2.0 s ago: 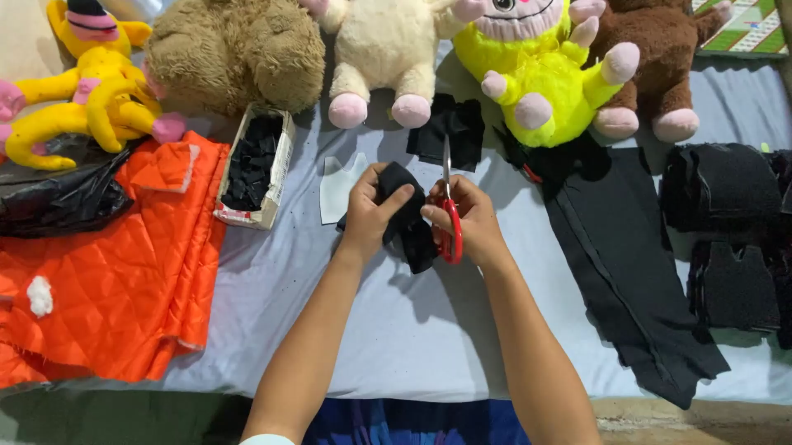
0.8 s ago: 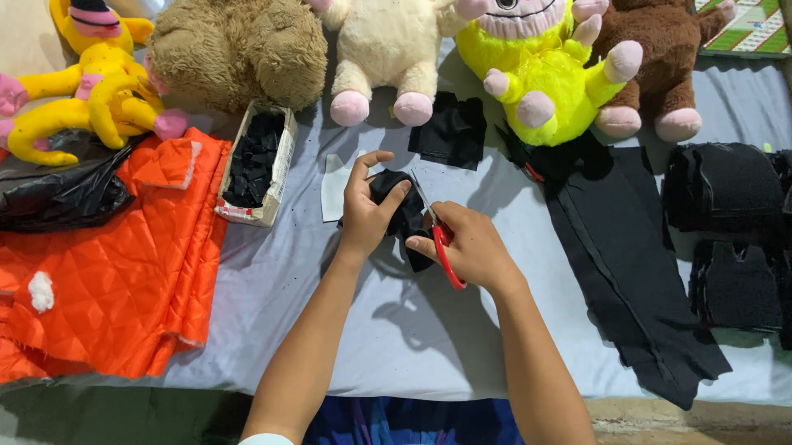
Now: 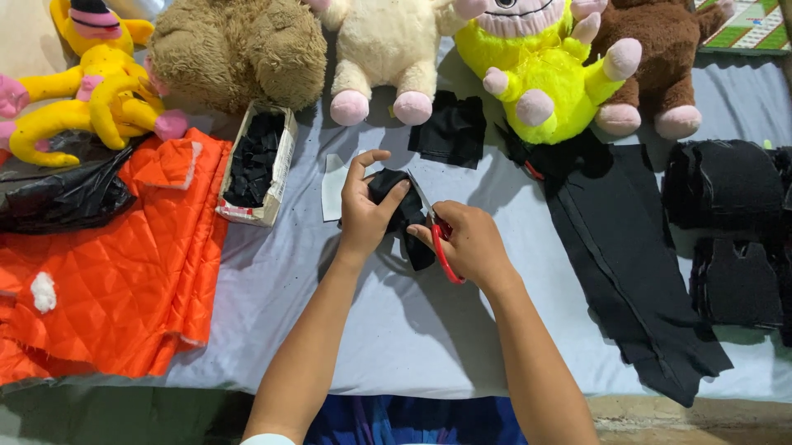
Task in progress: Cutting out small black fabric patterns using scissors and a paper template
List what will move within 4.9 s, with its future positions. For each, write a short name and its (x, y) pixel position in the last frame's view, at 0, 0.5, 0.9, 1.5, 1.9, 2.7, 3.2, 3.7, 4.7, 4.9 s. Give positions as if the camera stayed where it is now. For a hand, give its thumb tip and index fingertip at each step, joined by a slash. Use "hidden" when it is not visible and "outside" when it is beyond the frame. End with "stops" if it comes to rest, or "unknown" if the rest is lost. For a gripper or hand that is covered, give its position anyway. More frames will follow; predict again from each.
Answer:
red-handled scissors: (436, 230) (446, 234) (489, 194) (477, 195) (476, 196) (474, 196) (470, 198) (438, 232) (448, 231) (452, 222)
small vest-shaped black fabric piece: hidden hidden (418, 257) (418, 257) (418, 257) (418, 257) (418, 257) (415, 250) (414, 204) (413, 199)
long black fabric strip: (398, 204) (402, 207) (411, 232) (411, 232) (411, 232) (407, 217) (381, 196) (361, 250) (397, 294) (397, 294)
left hand: (404, 183)/(387, 154) (404, 182)/(387, 155) (407, 177)/(409, 173) (411, 181)/(409, 182) (294, 143)/(294, 144) (411, 190)/(411, 198) (326, 153)/(338, 158) (332, 223)/(357, 238) (377, 166)/(420, 183) (393, 178)/(417, 179)
right hand: (415, 227)/(435, 234) (422, 219)/(437, 229) (468, 174)/(470, 191) (459, 176)/(464, 187) (457, 179)/(461, 189) (446, 194)/(454, 191) (444, 199)/(457, 196) (434, 248)/(435, 222) (436, 235)/(439, 220) (440, 229)/(441, 212)

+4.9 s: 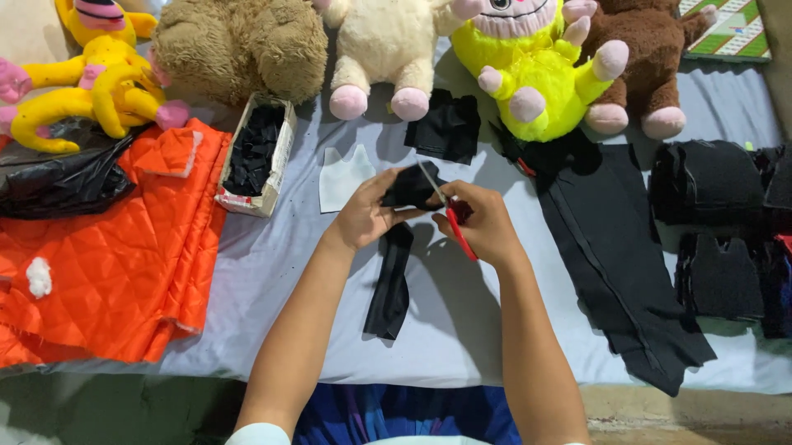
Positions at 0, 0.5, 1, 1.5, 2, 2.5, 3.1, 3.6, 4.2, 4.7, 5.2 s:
red-handled scissors: (449, 213) (472, 184) (467, 190) (474, 181) (471, 178) (476, 172) (487, 181) (463, 190) (462, 191) stops
small vest-shaped black fabric piece: (412, 187) (427, 191) (427, 211) (438, 200) (446, 192) (449, 188) (437, 181) (426, 175) (429, 191) (426, 196) (403, 174)
left hand: (393, 169)/(416, 170) (407, 189)/(421, 157) (413, 209)/(425, 185) (430, 204)/(446, 192) (427, 205)/(442, 190) (427, 209)/(445, 190) (428, 188)/(438, 162) (421, 183)/(426, 145) (409, 182)/(426, 171) (413, 188)/(436, 174) (413, 181)/(411, 147)
right hand: (438, 220)/(439, 202) (447, 185)/(458, 176) (441, 191)/(456, 178) (450, 176)/(464, 167) (454, 170)/(467, 162) (457, 163)/(470, 155) (465, 170)/(473, 169) (446, 184)/(447, 179) (442, 193)/(447, 182) (445, 198)/(442, 184) (448, 189)/(440, 187)

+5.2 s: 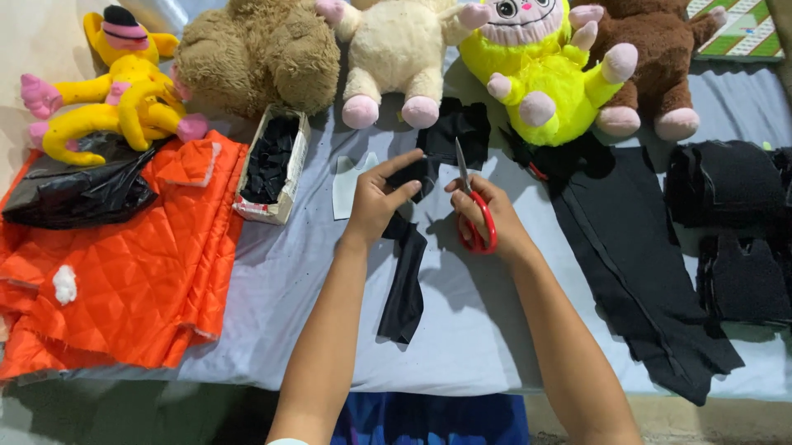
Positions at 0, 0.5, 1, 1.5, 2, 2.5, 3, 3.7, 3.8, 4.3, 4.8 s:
red-handled scissors: (469, 199) (446, 228) (448, 229) (449, 226) (449, 228) (449, 227) (447, 226) (447, 223) (447, 223) (451, 219) (473, 198)
small vest-shaped black fabric piece: (412, 178) (407, 162) (411, 162) (411, 165) (415, 167) (413, 167) (410, 166) (408, 162) (407, 162) (405, 158) (436, 194)
left hand: (422, 185)/(419, 152) (416, 184)/(401, 138) (422, 192)/(409, 140) (420, 187)/(412, 139) (425, 192)/(414, 139) (425, 191)/(411, 138) (424, 192)/(406, 134) (424, 189)/(403, 133) (423, 187)/(400, 131) (422, 185)/(395, 131) (429, 212)/(440, 160)
right hand: (457, 193)/(449, 191) (427, 242)/(421, 227) (429, 235)/(426, 224) (430, 232)/(427, 224) (428, 232)/(426, 224) (426, 229)/(425, 224) (426, 229)/(425, 223) (426, 224)/(426, 216) (425, 223)/(425, 216) (432, 215)/(430, 219) (457, 196)/(455, 195)

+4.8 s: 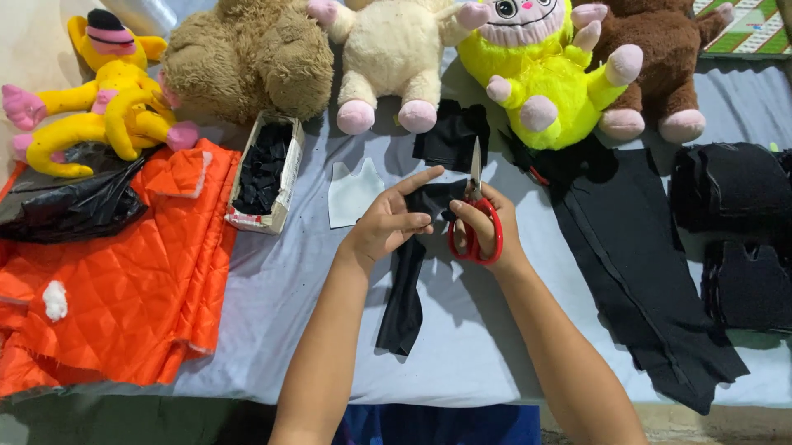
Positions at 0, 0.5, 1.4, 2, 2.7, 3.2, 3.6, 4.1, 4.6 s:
red-handled scissors: (474, 204) (483, 200) (475, 201) (474, 201) (472, 205) (458, 221) (443, 237) (441, 229) (445, 228)
small vest-shaped black fabric piece: (436, 200) (448, 194) (443, 196) (442, 197) (417, 169) (409, 168) (413, 167) stops
left hand: (429, 220)/(439, 165) (434, 201)/(431, 164) (441, 209)/(431, 168) (441, 199)/(442, 183) (419, 171)/(411, 145) (402, 172)/(398, 147) (407, 169)/(398, 143) (411, 177)/(397, 146) (420, 184)/(404, 144)
right hand: (457, 203)/(455, 201) (464, 192)/(467, 191) (453, 194)/(462, 194) (451, 192)/(460, 196) (456, 203)/(449, 197) (451, 216)/(438, 232) (427, 234)/(431, 257) (421, 235)/(414, 232) (423, 234)/(419, 229)

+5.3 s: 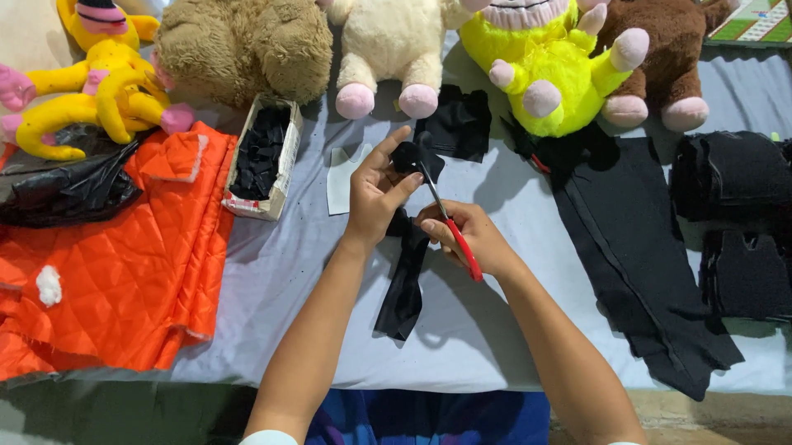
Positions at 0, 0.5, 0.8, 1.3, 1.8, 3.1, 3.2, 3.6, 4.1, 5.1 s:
red-handled scissors: (448, 222) (448, 223) (449, 223) (450, 228) (457, 232) (478, 235) (485, 208) (489, 196) (500, 189) (441, 209)
small vest-shaped black fabric piece: (416, 162) (416, 162) (415, 161) (410, 157) (418, 176) (415, 175) (416, 176) (446, 186) (462, 178) (367, 154)
left hand: (419, 178)/(404, 132) (418, 178)/(404, 131) (417, 179)/(405, 132) (409, 182)/(397, 131) (415, 202)/(417, 148) (408, 203)/(412, 148) (412, 206)/(417, 154) (406, 187)/(409, 159) (287, 156)/(255, 114) (325, 140)/(345, 146)
right hand: (428, 223)/(421, 225) (427, 225)/(419, 224) (427, 225)/(419, 226) (427, 228)/(424, 240) (442, 231)/(442, 253) (453, 237)/(447, 235) (459, 209)/(454, 195) (463, 192)/(461, 188) (473, 182)/(475, 179) (445, 224)/(432, 201)

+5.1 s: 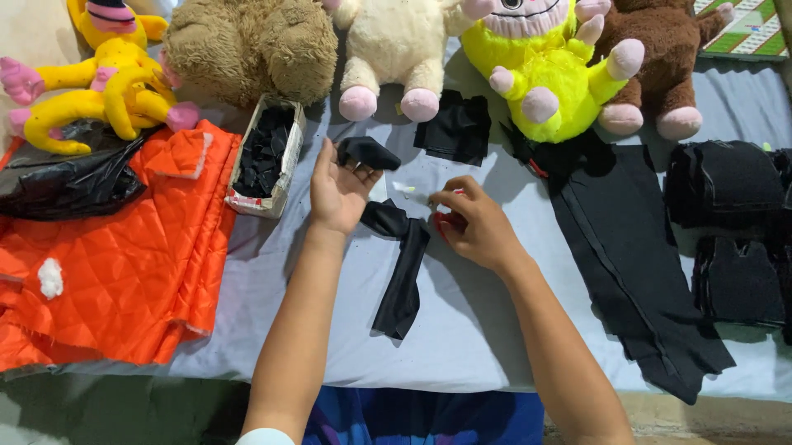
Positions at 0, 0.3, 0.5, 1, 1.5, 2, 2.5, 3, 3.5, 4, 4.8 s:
red-handled scissors: (439, 210) (435, 225) (440, 228) (440, 228) (440, 228) (440, 228) (435, 225) (476, 213) (561, 207) stops
small vest-shaped black fabric piece: (368, 155) (387, 171) (418, 205) (434, 199) (468, 189) (467, 118) (454, 128) stops
long black fabric strip: (403, 274) (403, 274) (403, 274) (403, 274) (403, 274) (403, 274) (399, 274) (399, 273) (426, 225) (467, 188) (480, 247)
left hand: (327, 140)/(346, 147) (382, 168)/(383, 155) (411, 201)/(421, 177) (424, 185)/(432, 176) (415, 177)/(416, 162) (377, 158)/(379, 149) (399, 231)/(395, 226) (419, 245)/(413, 226) (425, 188)/(409, 203) (422, 209)/(424, 194) (468, 232)/(459, 195)
right hand: (443, 224)/(431, 202) (442, 210)/(431, 198) (453, 197)/(439, 178) (455, 191)/(452, 196) (483, 169)/(476, 170) (472, 120)/(491, 84) (436, 212)/(439, 196) (468, 230)/(475, 213) (420, 234)/(425, 203) (528, 153)/(517, 177) (479, 180)/(493, 228)

